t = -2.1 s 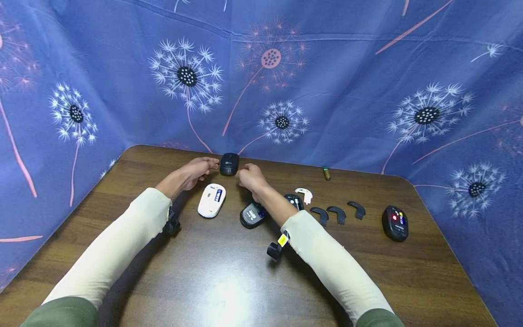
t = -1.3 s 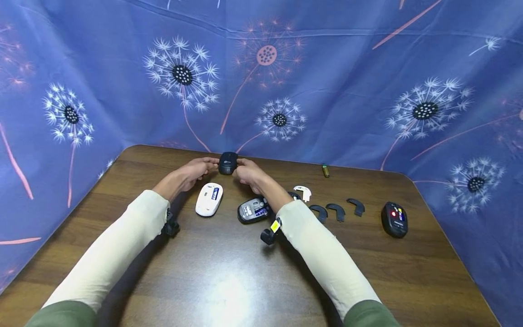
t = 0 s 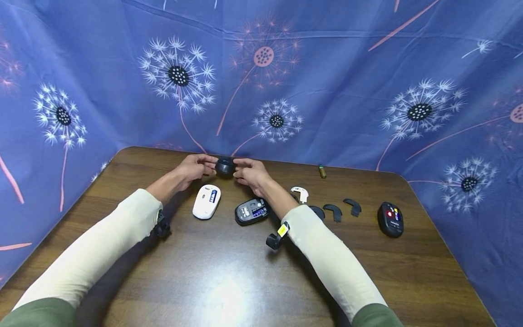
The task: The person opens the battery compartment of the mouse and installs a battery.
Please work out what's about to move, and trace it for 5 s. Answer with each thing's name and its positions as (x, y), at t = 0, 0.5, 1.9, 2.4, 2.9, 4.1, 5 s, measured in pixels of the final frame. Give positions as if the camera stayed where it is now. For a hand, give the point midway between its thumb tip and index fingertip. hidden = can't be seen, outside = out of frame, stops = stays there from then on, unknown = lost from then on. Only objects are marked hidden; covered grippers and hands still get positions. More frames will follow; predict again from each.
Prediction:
black wireless mouse: (226, 167) (235, 165) (248, 168) (250, 168) (252, 170) stops
left hand: (219, 167) (230, 166) (244, 167) (248, 166) (251, 166) (256, 161) (257, 162)
right hand: (236, 168) (245, 167) (258, 164) (260, 164) (263, 163) stops

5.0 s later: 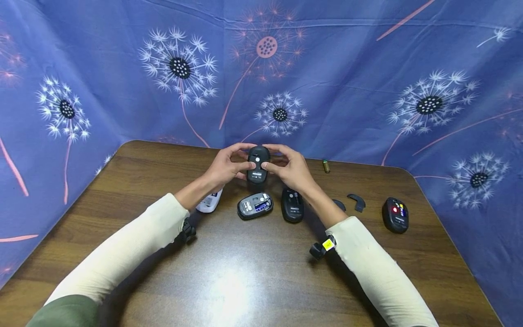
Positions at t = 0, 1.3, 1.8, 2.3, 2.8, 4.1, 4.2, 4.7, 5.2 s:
black battery cover: (259, 152) (277, 150) (280, 165) (280, 176) (280, 179) stops
right hand: (267, 155) (285, 151) (289, 165) (290, 177) (292, 179) (335, 172) (337, 173) (335, 168) (334, 166)

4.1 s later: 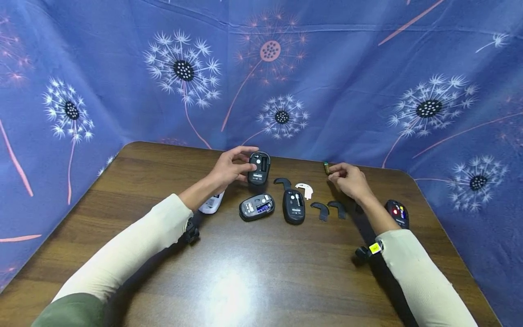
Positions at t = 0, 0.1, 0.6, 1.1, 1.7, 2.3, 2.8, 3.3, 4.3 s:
green and gold battery: (327, 168) (327, 168) (327, 168) (326, 168) (328, 169) (330, 169) (328, 171) (322, 171) (297, 168)
right hand: (336, 174) (337, 174) (336, 170) (335, 168) (334, 168) (337, 169) (335, 171) (328, 171) (304, 166)

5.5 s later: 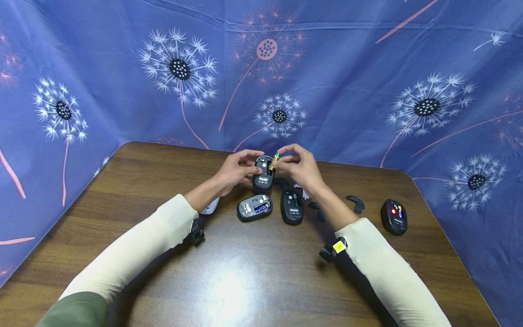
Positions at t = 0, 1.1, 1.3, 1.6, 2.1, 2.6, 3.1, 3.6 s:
green and gold battery: (274, 162) (272, 168) (272, 168) (272, 169) (270, 169) (268, 169) (265, 171) hidden
right hand: (281, 158) (278, 158) (279, 159) (278, 162) (275, 162) (274, 161) (270, 163) unknown

